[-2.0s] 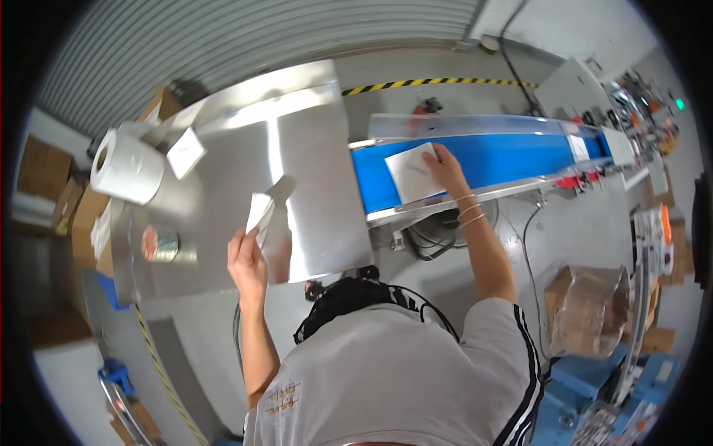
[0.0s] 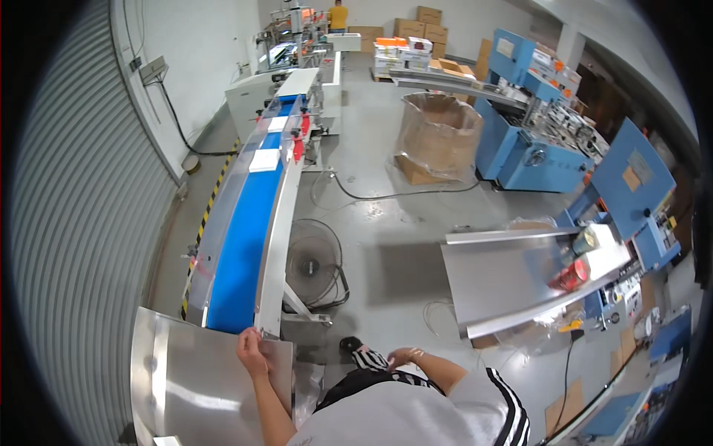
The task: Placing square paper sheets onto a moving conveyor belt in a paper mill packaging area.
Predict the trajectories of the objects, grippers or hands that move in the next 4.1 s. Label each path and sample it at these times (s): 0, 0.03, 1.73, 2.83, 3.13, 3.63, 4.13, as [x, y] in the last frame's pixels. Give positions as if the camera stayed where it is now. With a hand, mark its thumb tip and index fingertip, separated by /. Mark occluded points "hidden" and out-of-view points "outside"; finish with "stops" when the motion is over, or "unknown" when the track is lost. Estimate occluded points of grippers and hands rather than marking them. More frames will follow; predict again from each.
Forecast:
long row of white paper sheets: [607, 259] [607, 259] [607, 259] [598, 265] stops
left hand: [251, 330]/[257, 330] [251, 329]/[257, 329] [651, 366]/[655, 366] [571, 296]/[564, 272] [579, 292]/[569, 270] [576, 283]/[560, 272] [576, 284]/[560, 273]
right hand: [385, 366]/[390, 361] [389, 373]/[397, 370] [577, 323]/[580, 316] [578, 290]/[582, 276] [602, 288]/[603, 281] [613, 275]/[618, 268] [614, 278]/[618, 267]

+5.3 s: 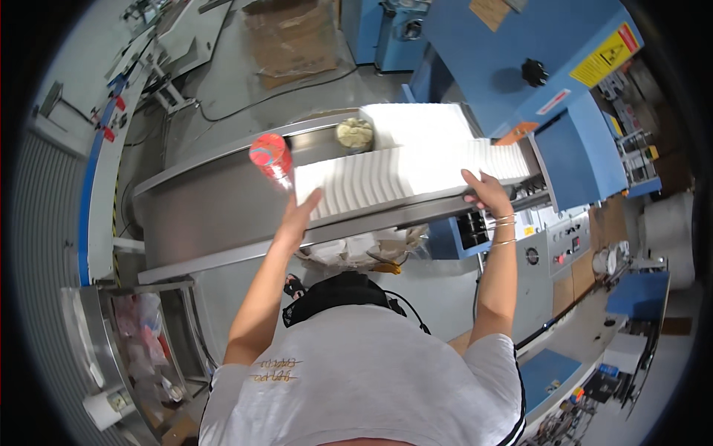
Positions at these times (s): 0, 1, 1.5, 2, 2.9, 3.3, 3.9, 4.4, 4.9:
long row of white paper sheets: [384, 178] [230, 193] [254, 203] [265, 196] [214, 214] [170, 229] [159, 240] [83, 301] [95, 367]
red can: [271, 157] [271, 157] [264, 154] [423, 166] [426, 178] [426, 178] [426, 178] hidden hidden
left hand: [315, 193]/[307, 186] [203, 223]/[195, 214] [214, 228]/[201, 218] [202, 226]/[193, 213] [204, 227]/[205, 214] [165, 228]/[173, 219] [172, 243]/[173, 222] [101, 313]/[96, 301] [112, 386]/[121, 382]
right hand: [463, 172]/[477, 175] [334, 170]/[361, 149] [262, 163]/[271, 138] [415, 173]/[439, 149] [310, 184]/[330, 179] [296, 185]/[298, 197] [239, 214]/[255, 193] [108, 241]/[110, 213] [88, 322]/[94, 311]

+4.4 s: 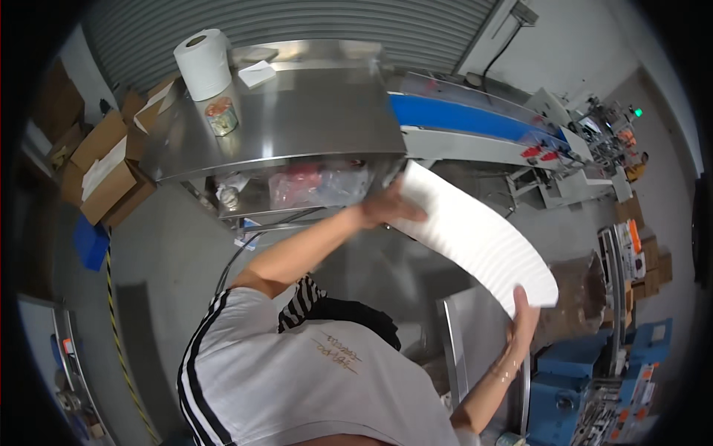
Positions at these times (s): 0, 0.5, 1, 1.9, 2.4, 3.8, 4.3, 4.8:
long row of white paper sheets: [477, 236] [306, 121] [310, 115] [313, 114] [326, 107] [324, 101] [320, 99] [316, 102]
square white paper bundle: hidden hidden hidden hidden hidden [440, 117] [483, 104] [483, 104]
square white paper bundle: hidden hidden hidden hidden hidden hidden [430, 45] [458, 65]
left hand: [425, 221]/[421, 183] [262, 124]/[262, 132] [294, 134]/[296, 150] [374, 141]/[373, 143] [411, 135]/[403, 121] [368, 126]/[370, 112] [369, 125]/[368, 111] [360, 126]/[365, 114]
right hand: [515, 290]/[529, 277] [358, 104]/[365, 114] [310, 76]/[318, 66] [307, 83]/[296, 72] [384, 130]/[379, 116] [441, 116]/[450, 117] [384, 130]/[378, 123] [426, 115]/[433, 102]

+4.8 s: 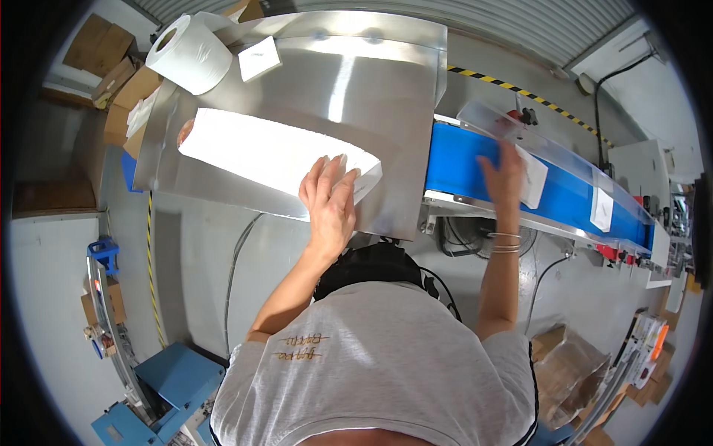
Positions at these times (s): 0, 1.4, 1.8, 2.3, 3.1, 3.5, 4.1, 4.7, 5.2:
long row of white paper sheets: [278, 154] [268, 149] [262, 147] [261, 147] [259, 147] [256, 144] [252, 147] [250, 144] [241, 145]
square white paper bundle: [529, 178] [632, 236] [632, 236] hidden hidden hidden hidden hidden hidden
square white paper bundle: hidden [481, 163] [633, 229] [633, 229] [633, 229] [633, 229] hidden hidden hidden
square white paper bundle: hidden hidden [312, 179] [480, 163] [606, 210] [606, 210] [606, 210] hidden hidden
square white paper bundle: hidden hidden hidden hidden [472, 160] [618, 214] stops
square white paper bundle: hidden hidden hidden hidden hidden [342, 167] [503, 168] stops
square white paper bundle: hidden hidden hidden hidden hidden hidden [316, 161] [479, 161] [543, 179]
left hand: [346, 190]/[354, 173] [331, 182]/[336, 163] [334, 184]/[339, 168] [326, 176]/[332, 159] [315, 173]/[320, 156] [321, 179]/[326, 159] [312, 179]/[321, 164] [302, 169]/[307, 153] [293, 166]/[291, 147]
right hand: [479, 163]/[496, 145] [501, 158]/[515, 156] [367, 172]/[363, 146] [495, 156]/[507, 159] [489, 151]/[498, 154] [360, 174]/[357, 152] [395, 165]/[397, 137] [481, 155]/[500, 148] [397, 148]/[402, 153]

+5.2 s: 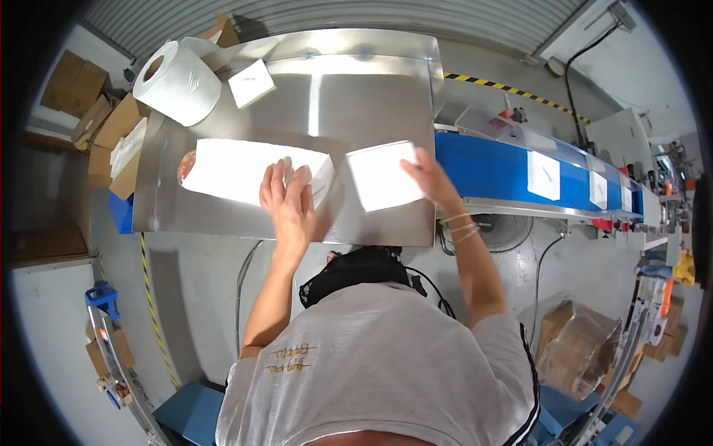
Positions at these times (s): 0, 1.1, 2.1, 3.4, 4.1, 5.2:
square white paper bundle: [384, 176] [608, 195] [608, 195] hidden hidden hidden
square white paper bundle: hidden [460, 165] [620, 200] [620, 200] [620, 200] hidden
square white paper bundle: hidden hidden [413, 162] [556, 178] [556, 178] hidden
square white paper bundle: hidden hidden hidden [291, 175] [476, 162] [585, 190]
left hand: [310, 190]/[307, 170] [292, 183]/[296, 165] [281, 185]/[281, 164] [294, 189]/[299, 173] [284, 184]/[285, 165] [275, 182]/[279, 166]
right hand: [407, 161]/[411, 166] [458, 154]/[460, 154] [438, 152]/[439, 153] [326, 176]/[324, 154] [487, 158]/[499, 156] [461, 148]/[478, 129]

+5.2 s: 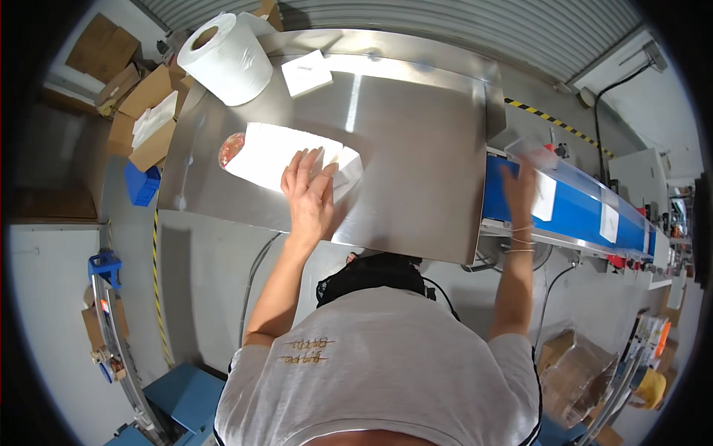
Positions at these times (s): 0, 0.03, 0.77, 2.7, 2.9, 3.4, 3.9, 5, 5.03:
long row of white paper sheets: [292, 159] [289, 162] [286, 160] [275, 161] [279, 157] [272, 154] stops
square white paper bundle: hidden hidden [504, 181] [630, 230] [630, 230] [630, 230] hidden hidden hidden
square white paper bundle: hidden hidden hidden [480, 174] [524, 186] [573, 203] stops
square white paper bundle: hidden hidden hidden hidden hidden [319, 167] [511, 182] [626, 235] [626, 235]
left hand: [322, 182]/[330, 166] [323, 183]/[331, 168] [312, 183]/[317, 164] [290, 175]/[295, 155] [300, 173]/[305, 156] [303, 170]/[296, 149] [288, 171]/[292, 155] stops
right hand: [499, 169]/[517, 153] [478, 170]/[491, 151] [513, 176]/[519, 174] [510, 178]/[507, 174] [509, 164]/[529, 153] [341, 170]/[341, 156] [527, 177]/[547, 175] [517, 171]/[533, 165] [516, 168]/[533, 163]

